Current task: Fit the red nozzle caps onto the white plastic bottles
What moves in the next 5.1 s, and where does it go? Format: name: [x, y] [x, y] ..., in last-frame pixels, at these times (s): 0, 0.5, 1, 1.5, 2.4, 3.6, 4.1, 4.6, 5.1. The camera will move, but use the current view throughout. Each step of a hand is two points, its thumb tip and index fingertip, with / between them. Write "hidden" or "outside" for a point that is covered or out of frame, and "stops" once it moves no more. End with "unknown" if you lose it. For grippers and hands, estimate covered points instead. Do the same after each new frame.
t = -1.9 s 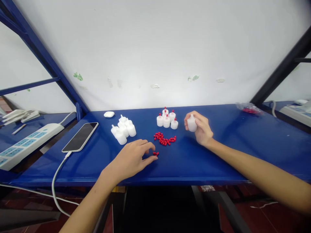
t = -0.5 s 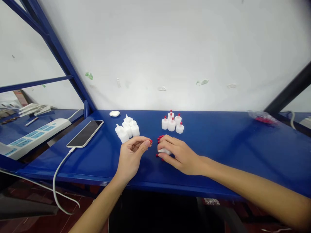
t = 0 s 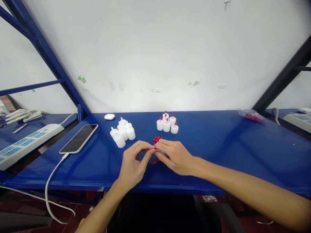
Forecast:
white plastic bottle: [162, 152] [162, 153] [163, 154] [166, 155] [187, 122] [180, 134] [177, 131] [178, 132] hidden
red nozzle cap: [155, 149] [157, 151] [156, 154] [159, 155] hidden hidden hidden hidden hidden
left hand: [153, 151]/[155, 151] [154, 154]/[159, 151] [153, 155]/[155, 154] [156, 158]/[159, 155] [173, 119]/[174, 118] [161, 131]/[162, 133] [162, 138]/[162, 139] [171, 126]/[172, 127] [171, 132]/[175, 131]
right hand: [156, 153]/[158, 157] [157, 154]/[159, 158] [157, 157]/[151, 150] [157, 160]/[162, 160] [186, 113]/[182, 123] [173, 127]/[176, 137] [175, 126]/[173, 133] [175, 123]/[174, 135] [170, 128]/[172, 137]

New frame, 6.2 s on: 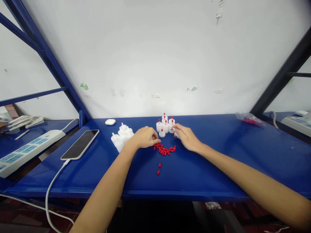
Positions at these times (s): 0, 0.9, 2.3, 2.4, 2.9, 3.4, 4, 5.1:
white plastic bottle: [177, 134] [180, 140] [177, 133] [176, 134] [176, 133] [176, 132] [177, 137] [173, 135]
left hand: [159, 141]/[157, 142] [178, 135]/[175, 133] [162, 126]/[164, 125] [163, 128]/[165, 126] [161, 135]/[157, 140] [163, 145]/[162, 147] [167, 145]/[166, 144] [167, 127]/[168, 125]
right hand: [176, 130]/[172, 132] [177, 131]/[174, 135] [177, 135]/[174, 129] [176, 136]/[172, 130] [173, 129]/[170, 133] [174, 133]/[173, 129] [170, 134]/[175, 142] [171, 132]/[173, 139]

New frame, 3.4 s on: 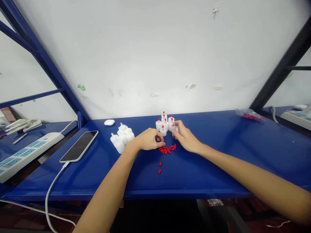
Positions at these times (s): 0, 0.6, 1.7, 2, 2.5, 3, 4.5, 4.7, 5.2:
white plastic bottle: [175, 130] [177, 135] [173, 133] [178, 140] [178, 139] [177, 133] hidden hidden [181, 141]
white plastic bottle: [130, 136] [130, 136] [130, 136] [130, 136] [130, 136] [130, 136] [132, 140] [135, 140] [173, 141]
red nozzle cap: hidden hidden [166, 123] [174, 127] [173, 127] [172, 126] hidden hidden hidden
left hand: [163, 144]/[162, 145] [167, 143]/[166, 142] [166, 126]/[167, 123] [172, 128]/[173, 127] [174, 132]/[176, 132] [171, 128]/[172, 127] [133, 143]/[134, 142] [131, 140]/[134, 140] [168, 145]/[171, 142]
right hand: [174, 132]/[173, 127] [170, 132]/[175, 140] [171, 130]/[173, 138] [173, 129]/[172, 136] [171, 131]/[172, 137] [172, 130]/[170, 128] [173, 135]/[175, 141] [172, 135]/[174, 141] [176, 129]/[168, 126]

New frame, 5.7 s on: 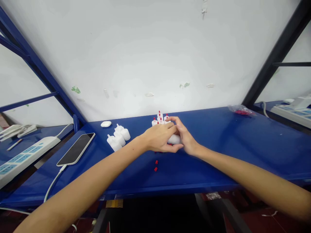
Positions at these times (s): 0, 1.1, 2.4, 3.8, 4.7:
white plastic bottle: [174, 139] [171, 132] [172, 131] [175, 133] hidden
left hand: [181, 145]/[176, 134] [145, 135]/[147, 137] [163, 127]/[165, 127] [172, 134]/[174, 133] [164, 134]/[164, 129]
right hand: [175, 123]/[165, 122] [169, 125]/[166, 131] [165, 136]/[166, 132] [166, 131]/[169, 136] [169, 126]/[172, 133]

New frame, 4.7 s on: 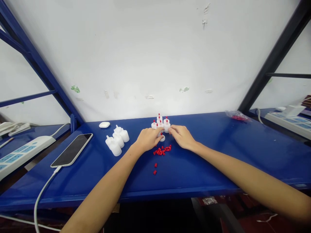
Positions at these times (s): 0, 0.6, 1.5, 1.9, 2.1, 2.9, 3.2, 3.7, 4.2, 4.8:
left hand: [163, 136]/[163, 132] [156, 143]/[156, 144] [167, 138]/[173, 132] [168, 138]/[176, 132] [162, 130]/[166, 124] [158, 138]/[158, 140] [155, 147]/[155, 148] [162, 141]/[164, 142] [163, 141]/[163, 143] [164, 140]/[168, 140]
right hand: [169, 128]/[171, 136] [169, 130]/[169, 136] [166, 136]/[165, 141] [167, 134]/[166, 136] [168, 129]/[166, 128] [172, 130]/[167, 130] [169, 130]/[168, 135] [168, 136]/[169, 144] [166, 136]/[166, 143] [166, 137]/[166, 139]

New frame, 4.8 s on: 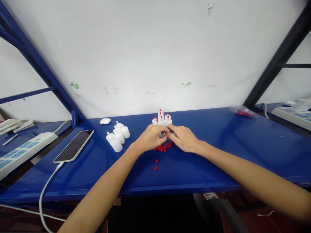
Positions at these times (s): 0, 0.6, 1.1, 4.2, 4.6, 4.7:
left hand: [165, 136]/[169, 136] [171, 137]/[174, 134] [160, 125]/[160, 123] unknown
right hand: [167, 133]/[167, 135] [170, 133]/[169, 129] stops

